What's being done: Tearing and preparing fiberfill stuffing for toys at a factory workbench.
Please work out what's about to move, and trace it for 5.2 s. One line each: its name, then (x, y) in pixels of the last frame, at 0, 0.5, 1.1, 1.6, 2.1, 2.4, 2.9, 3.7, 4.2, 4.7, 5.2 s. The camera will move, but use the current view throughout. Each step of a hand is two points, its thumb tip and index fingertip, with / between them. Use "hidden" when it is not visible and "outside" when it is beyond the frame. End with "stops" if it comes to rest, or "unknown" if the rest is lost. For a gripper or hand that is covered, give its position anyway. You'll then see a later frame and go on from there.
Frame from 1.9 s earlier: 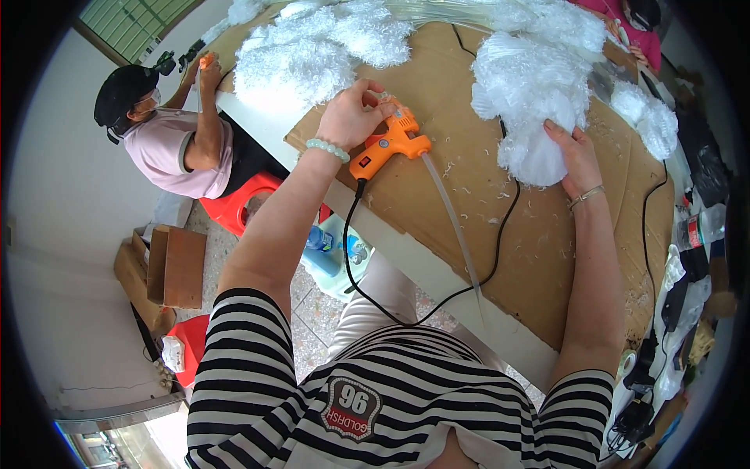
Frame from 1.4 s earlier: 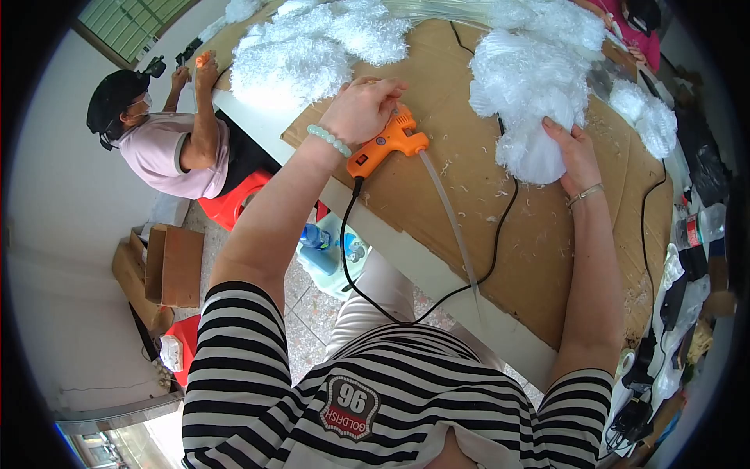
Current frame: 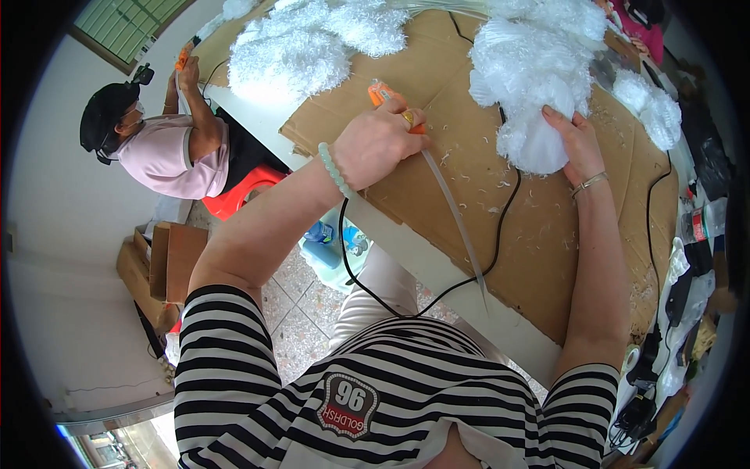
orange hot glue gun: (398, 117) (393, 104) (383, 100) (383, 126) (394, 112) (394, 112) (399, 114) stops
left hand: (408, 146)/(422, 140) (406, 142)/(418, 136) (402, 143)/(418, 122) (366, 180)/(357, 132) (371, 150)/(371, 112) (344, 136)/(344, 111) (369, 152)/(367, 122) (365, 113)/(374, 94) (558, 95)/(536, 70) (544, 100)/(544, 94) (521, 77)/(530, 86)
right hand: (545, 108)/(542, 105) (545, 109)/(542, 104) (546, 111)/(544, 106) (549, 111)/(547, 105) (551, 111)/(550, 103) (549, 108)/(548, 102) (548, 108)/(547, 102) (564, 103)/(559, 94) (570, 87)/(559, 78) (557, 96)/(562, 86) (557, 96)/(560, 94)

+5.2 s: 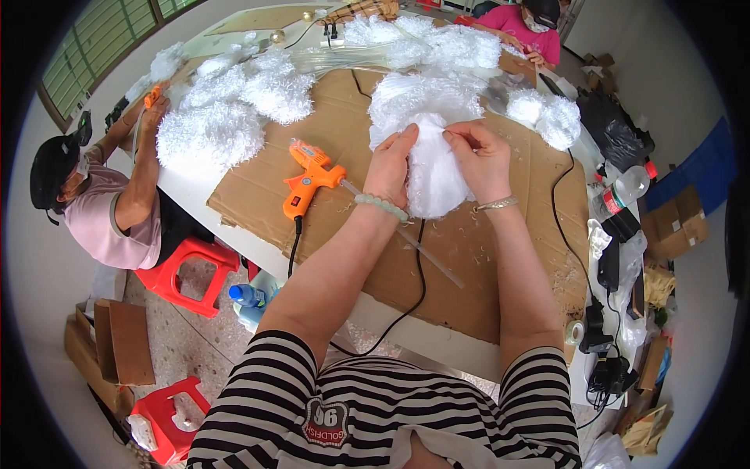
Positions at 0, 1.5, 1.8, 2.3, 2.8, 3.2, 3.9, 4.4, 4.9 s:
bundle of fringed white fiber sheets: (431, 168) (396, 148) (418, 158) (427, 168) (389, 147) (418, 166) (386, 140) (405, 151) (422, 175)
thin fringed white fiber sheet: hidden hidden hidden (451, 171) (509, 125) hidden hidden hidden hidden
thin fringed white fiber sheet: hidden hidden hidden hidden hidden hidden (460, 128) (483, 156) hidden
left hand: (413, 127)/(422, 133) (367, 119)/(378, 117) (402, 122)/(402, 118) (410, 123)/(412, 140) (357, 118)/(366, 124) (411, 121)/(412, 137) (363, 119)/(365, 129) (376, 117)/(380, 122) (421, 133)/(418, 137)
right hand: (446, 137)/(449, 134) (489, 132)/(483, 132) (474, 124)/(479, 117) (447, 135)/(448, 134) (538, 113)/(531, 114) (442, 139)/(445, 124) (497, 111)/(497, 117) (504, 128)/(503, 129) (431, 150)/(434, 137)

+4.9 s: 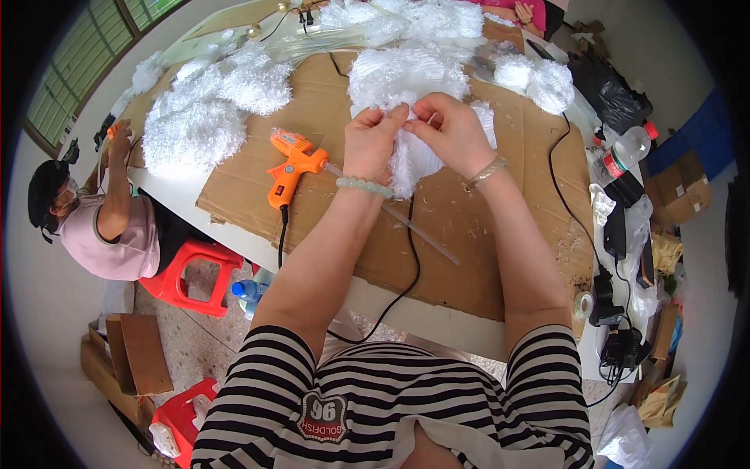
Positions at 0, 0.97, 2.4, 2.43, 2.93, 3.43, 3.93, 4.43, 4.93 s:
bundle of fringed white fiber sheets: (408, 150) (343, 128) (411, 147) (411, 147) (370, 118) (405, 135) (415, 143) (413, 143) (383, 125)
thin fringed white fiber sheet: hidden (476, 106) hidden hidden (462, 137) hidden hidden hidden hidden
thin fringed white fiber sheet: hidden hidden hidden hidden (525, 70) (465, 137) hidden hidden hidden
thin fringed white fiber sheet: hidden hidden hidden hidden hidden hidden hidden (437, 143) (473, 95)
left hand: (401, 107)/(399, 111) (319, 109)/(328, 104) (405, 109)/(406, 113) (406, 109)/(407, 113) (337, 105)/(341, 107) (388, 100)/(384, 94) (402, 109)/(401, 102) (395, 109)/(396, 104) (353, 106)/(356, 101)
right hand: (414, 123)/(416, 110) (501, 79)/(497, 73) (423, 117)/(428, 116) (424, 117)/(428, 116) (571, 82)/(559, 70) (478, 93)/(487, 79) (423, 114)/(426, 108) (427, 114)/(430, 114) (499, 88)/(493, 73)

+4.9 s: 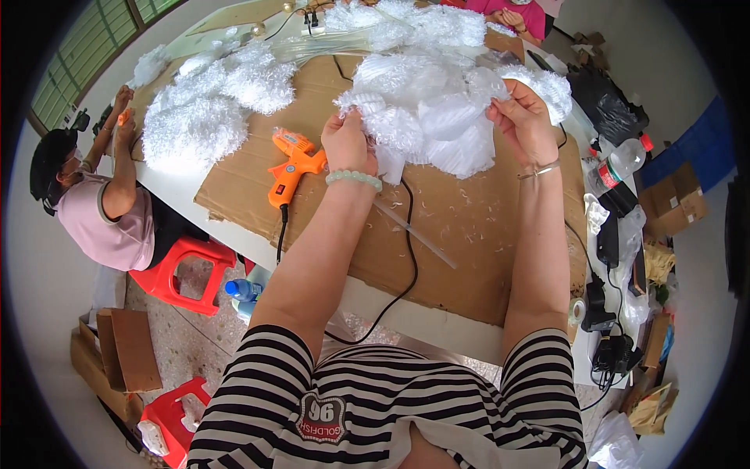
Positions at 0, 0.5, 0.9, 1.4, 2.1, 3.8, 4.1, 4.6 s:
bundle of fringed white fiber sheets: (384, 129) (386, 129) (373, 128) (383, 134) (411, 135) (398, 143) hidden hidden
thin fringed white fiber sheet: (475, 103) (476, 122) hidden hidden hidden hidden hidden hidden
ribbed round white fiber piece: hidden hidden hidden hidden hidden (459, 134) (441, 149) (451, 142)
left hand: (355, 109)/(359, 104) (360, 100)/(359, 95) (339, 103)/(339, 99) (348, 101)/(347, 99) (384, 107)/(389, 109) (384, 120)/(400, 96) (412, 112)/(424, 84) (431, 129)/(421, 92)
right hand: (499, 97)/(495, 82) (486, 96)/(486, 96) (429, 143)/(445, 115) (407, 122)/(427, 106) (450, 104)/(455, 105) (473, 104)/(474, 95) (444, 111)/(444, 91) (455, 98)/(444, 89)

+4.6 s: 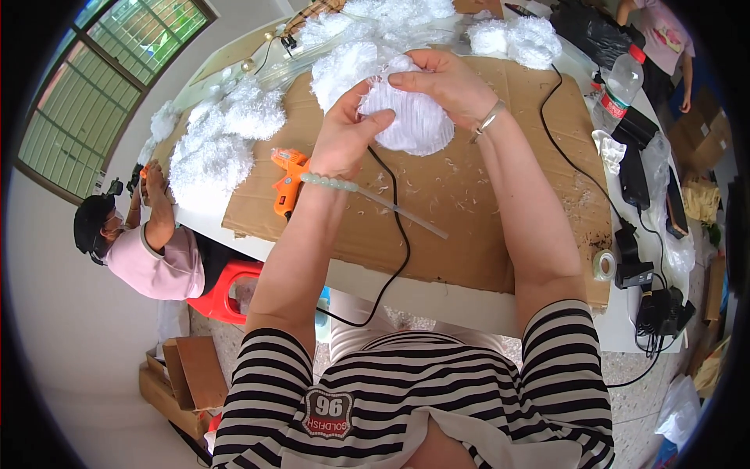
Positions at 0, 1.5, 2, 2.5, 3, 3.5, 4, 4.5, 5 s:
ribbed round white fiber piece: (410, 117) (422, 101) (412, 102) (412, 102) (412, 102) (412, 102) hidden hidden hidden
two-lobed white fiber pad stack: (532, 42) (532, 42) (532, 42) (532, 42) (531, 35) outside (387, 127) (430, 175) (439, 176)
small fringed white fiber piece: hidden hidden hidden hidden hidden (509, 39) (509, 39) (520, 38) (462, 49)
left hand: (387, 112)/(374, 81) (419, 131)/(439, 123) (434, 150)/(451, 141) (394, 139)/(398, 122) (406, 147)/(412, 130) (401, 131)/(400, 112) (365, 122)/(363, 109) (419, 166)/(426, 123) (426, 141)/(416, 108)
right hand: (393, 76)/(385, 72) (472, 87)/(473, 83) (468, 88)/(468, 87) (507, 61)/(516, 49) (538, 56)/(547, 54) outside (419, 120)/(406, 106) (523, 63)/(528, 63) (480, 48)/(479, 47)

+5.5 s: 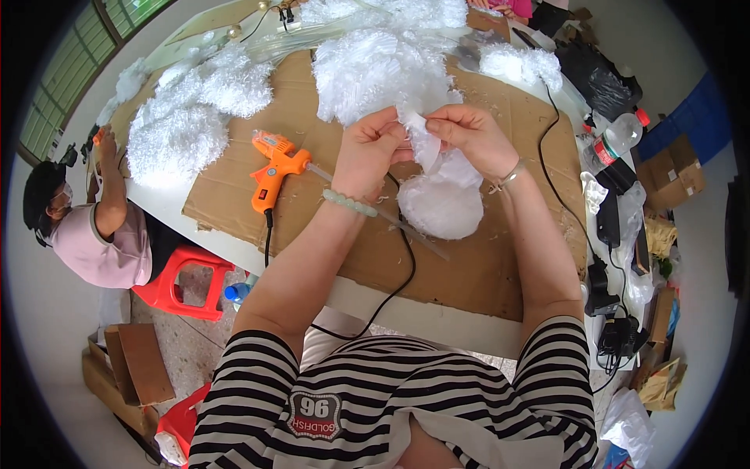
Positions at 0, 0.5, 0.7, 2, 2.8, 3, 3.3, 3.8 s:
small fringed white fiber piece: (416, 135) (413, 141) (399, 131) (377, 98) hidden hidden hidden hidden
smooth white backing sheet: (427, 141) (424, 135) (434, 125) (481, 115) (477, 101) (478, 101) (519, 95) hidden
left hand: (411, 126)/(413, 114) (393, 115)/(396, 119) (375, 110)/(378, 117) (340, 57)/(326, 55) (422, 135)/(425, 113) (424, 138)/(430, 112) (428, 147)/(441, 122) (444, 149)/(457, 128)
right hand: (429, 127)/(422, 123) (432, 119)/(428, 127) (450, 101)/(441, 109) (507, 106)/(499, 103) (510, 105)/(501, 105) (508, 105)/(500, 106) (558, 94)/(549, 91) (517, 101)/(510, 93)

